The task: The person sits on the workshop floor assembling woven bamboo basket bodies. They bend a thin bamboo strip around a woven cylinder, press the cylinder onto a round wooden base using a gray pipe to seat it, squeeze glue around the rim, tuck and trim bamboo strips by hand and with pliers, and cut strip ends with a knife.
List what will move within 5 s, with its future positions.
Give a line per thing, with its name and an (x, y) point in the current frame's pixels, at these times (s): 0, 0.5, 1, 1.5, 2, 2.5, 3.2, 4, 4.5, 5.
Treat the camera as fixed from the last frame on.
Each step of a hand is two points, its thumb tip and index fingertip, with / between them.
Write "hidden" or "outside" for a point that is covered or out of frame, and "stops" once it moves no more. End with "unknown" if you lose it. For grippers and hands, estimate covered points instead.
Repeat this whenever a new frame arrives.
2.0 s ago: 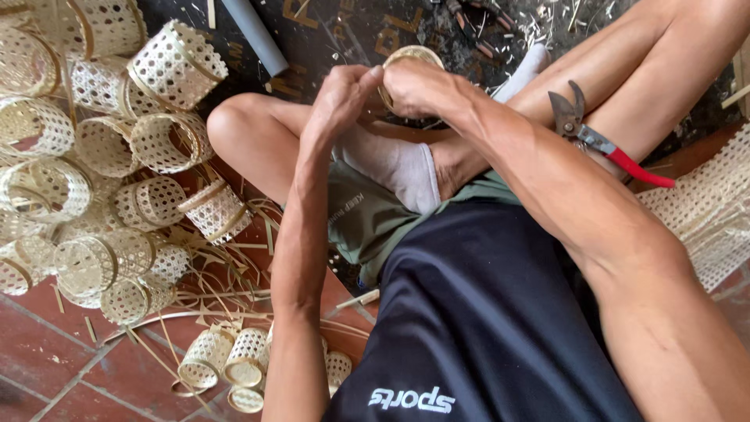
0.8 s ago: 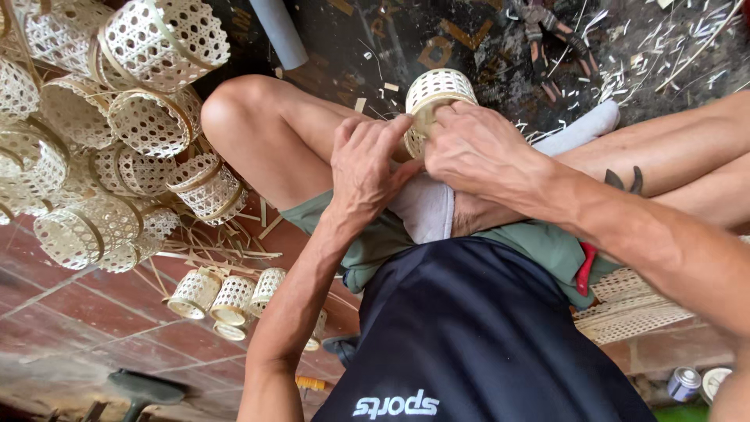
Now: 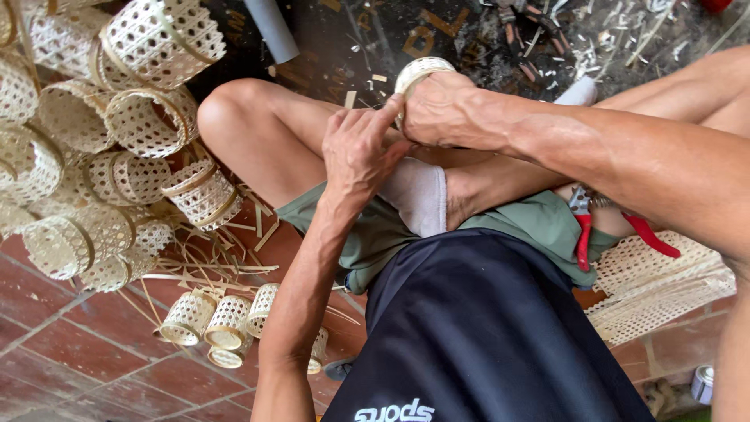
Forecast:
woven bamboo basket with round base: (423, 82) (440, 93) (439, 57) (434, 56) (417, 54) (421, 75) (402, 61) (411, 92) (424, 114) (432, 185)
gray plastic pipe: (268, 22) (268, 22) (268, 22) (268, 22) (268, 22) (268, 22) (268, 22) (268, 22) (268, 22) outside
left hand: (403, 145)/(397, 96) (409, 145)/(398, 93) (417, 125)/(400, 74) (417, 111)/(398, 59) (409, 124)/(391, 70) (421, 135)/(409, 82) (395, 108)/(396, 66) (406, 120)/(407, 82) (406, 127)/(410, 86) (296, 1)/outside
right hand: (436, 133)/(437, 128) (459, 75)/(463, 75) (487, 82)/(482, 67) (485, 84)/(478, 64) (444, 125)/(434, 109) (474, 150)/(469, 153) (457, 123)/(453, 130) (432, 123)/(438, 112) (430, 132)/(430, 114) (552, 115)/(557, 78)

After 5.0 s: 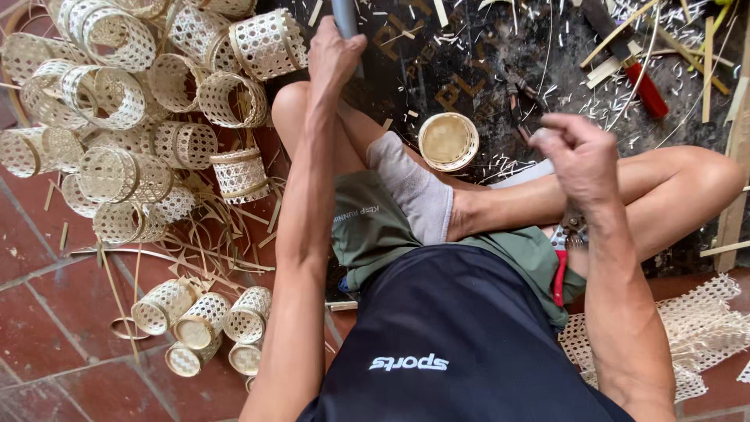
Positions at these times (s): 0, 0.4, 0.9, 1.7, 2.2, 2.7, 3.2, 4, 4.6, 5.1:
woven bamboo basket with round base: (448, 142) (448, 142) (445, 125) (458, 110) (455, 111) (461, 116) (462, 117) (467, 121) (463, 124) (472, 112)
gray plastic pipe: (346, 23) (564, 117) (557, 137) (467, 105) (469, 112) (482, 114) (467, 108) (501, 125) (534, 122) (482, 101)
left hand: (361, 30)/(337, 9) (458, 180)/(457, 133) (447, 115)/(440, 156) (470, 137)/(457, 148) (472, 141)/(463, 148) (470, 146)/(460, 148) (477, 141)/(465, 147) (472, 146)/(466, 147) (471, 152)/(459, 159) (484, 152)/(477, 149)
right hand: (538, 127)/(542, 107) (734, 98)/(668, 29) (683, 187)/(656, 146) (518, 150)/(507, 118) (520, 127)/(512, 110) (528, 123)/(520, 106) (511, 137)/(496, 109) (574, 156)/(561, 110) (626, 179)/(606, 153) (525, 120)/(517, 116)

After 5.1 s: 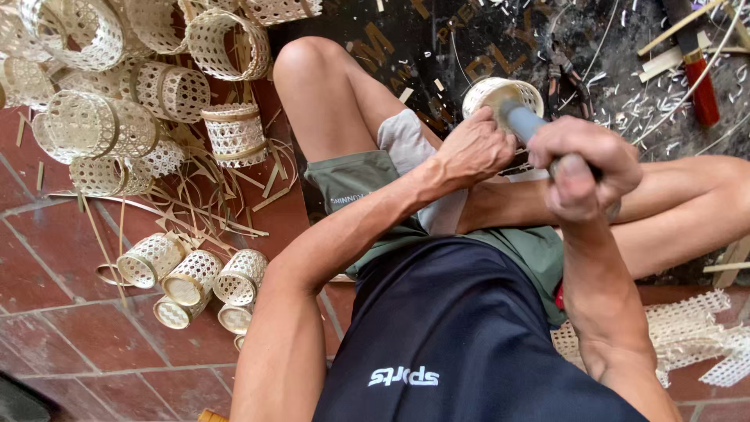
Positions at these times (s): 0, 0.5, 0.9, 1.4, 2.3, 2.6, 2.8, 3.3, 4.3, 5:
woven bamboo basket with round base: (503, 108) (505, 110) (496, 124) (511, 116) (517, 107) (522, 115) (519, 110) (502, 118) (503, 119) (511, 127)
gray plastic pipe: (534, 132) (532, 129) (587, 196) (547, 143) (574, 179) (598, 188) (652, 183) (587, 188) (535, 142) (632, 191)
left hand: (505, 151)/(498, 147) (500, 149)/(485, 151) (498, 160)/(493, 156) (495, 160)/(493, 153) (488, 104)/(510, 61) (515, 89)/(544, 59) (491, 111)/(495, 65) (481, 168)/(495, 76) (483, 162)/(497, 77) (483, 162)/(509, 81)
right hand: (578, 160)/(569, 152) (588, 149)/(578, 132) (659, 276)/(655, 238) (576, 171)/(572, 157) (659, 253)/(655, 216) (697, 289)/(688, 237) outside/(720, 266) (652, 283)/(656, 258) (557, 161)/(546, 150) (716, 299)/(728, 254)

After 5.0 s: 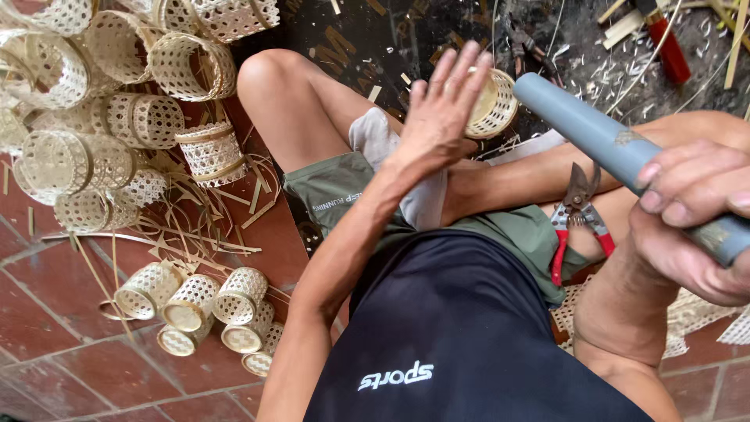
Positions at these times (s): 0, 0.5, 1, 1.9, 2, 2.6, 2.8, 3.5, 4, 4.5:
woven bamboo basket with round base: (489, 103) (487, 99) (482, 109) (449, 86) (450, 95) (453, 103) (461, 77) (510, 100) (508, 148) (494, 168)
gray plastic pipe: (615, 147) (513, 134) (512, 103) (541, 117) stops
left hand: (466, 143)/(479, 56) (466, 146)/(463, 67) (462, 150)/(463, 72) (370, 100)/(426, 65) (367, 99)/(440, 74) (407, 99)/(478, 107) (385, 97)/(467, 91) (480, 167)/(436, 81) (502, 221)/(471, 84) (496, 225)/(481, 132)
right hand: (717, 245)/(723, 196) (589, 151)/(559, 133) (598, 105)/(563, 94) (455, 121)/(459, 93) (445, 131)/(447, 89) (454, 146)/(457, 97) (479, 111)/(487, 78) (540, 140)/(581, 95) (569, 156)/(536, 131) (566, 157)/(548, 135)

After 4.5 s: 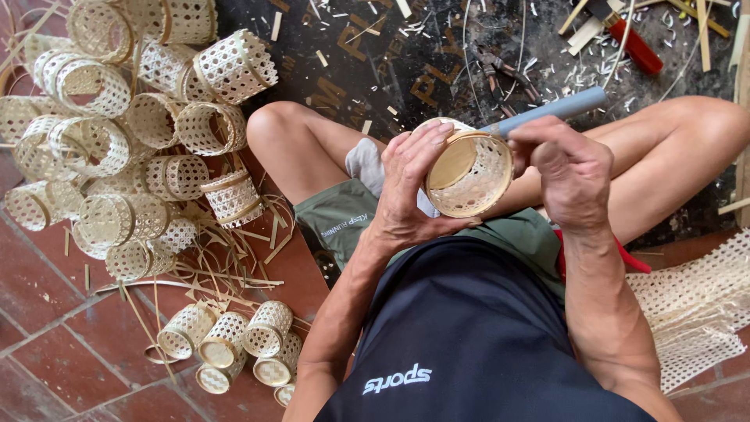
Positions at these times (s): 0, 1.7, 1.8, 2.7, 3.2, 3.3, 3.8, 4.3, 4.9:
woven bamboo basket with round base: (464, 169) (413, 108) (412, 107) (458, 232) (439, 230) (437, 231) (434, 243) (412, 234) (445, 209)
glue bottle with red nozzle: hidden outside outside (477, 209) (468, 207) (465, 202) (474, 228) (464, 258) (430, 234)
left hand: (480, 223)/(442, 138) (361, 132)/(393, 99) (360, 133)/(392, 99) (366, 226)/(441, 177) (362, 227)/(427, 210) (376, 224)/(432, 203) (372, 282)/(390, 173) (361, 170)/(391, 147) (363, 219)/(431, 104)
right hand: (528, 151)/(512, 135) outside outside (516, 240)/(488, 206) (502, 237)/(488, 204) (509, 236)/(485, 197) (499, 251)/(488, 223) (498, 294)/(464, 250) (470, 283)/(447, 258)

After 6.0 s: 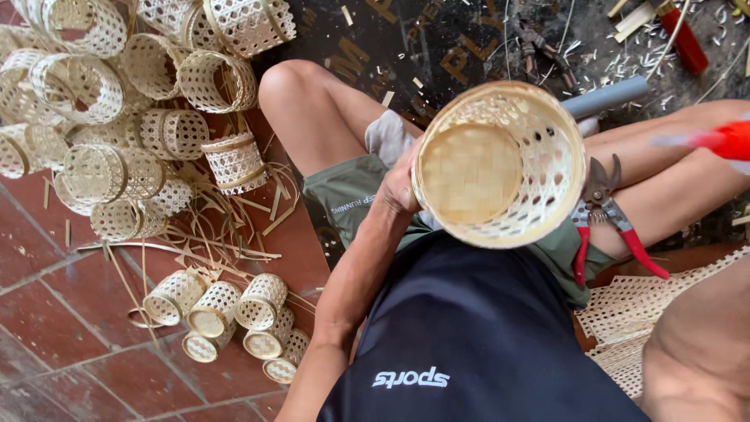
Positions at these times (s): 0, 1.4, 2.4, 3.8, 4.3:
woven bamboo basket with round base: (498, 165) (433, 58) (454, 56) (449, 36) (469, 55)
glue bottle with red nozzle: (738, 143) (602, 68) (593, 100) (594, 48) outside
left hand: (411, 200)/(461, 125) (370, 90)/(471, 62) (397, 83)/(492, 57) (436, 60)/(480, 31) (456, 83)/(471, 4)
right hand: (634, 158)/(636, 151) (617, 97)/(620, 42) (574, 123)/(598, 61) (584, 68)/(630, 24) outside

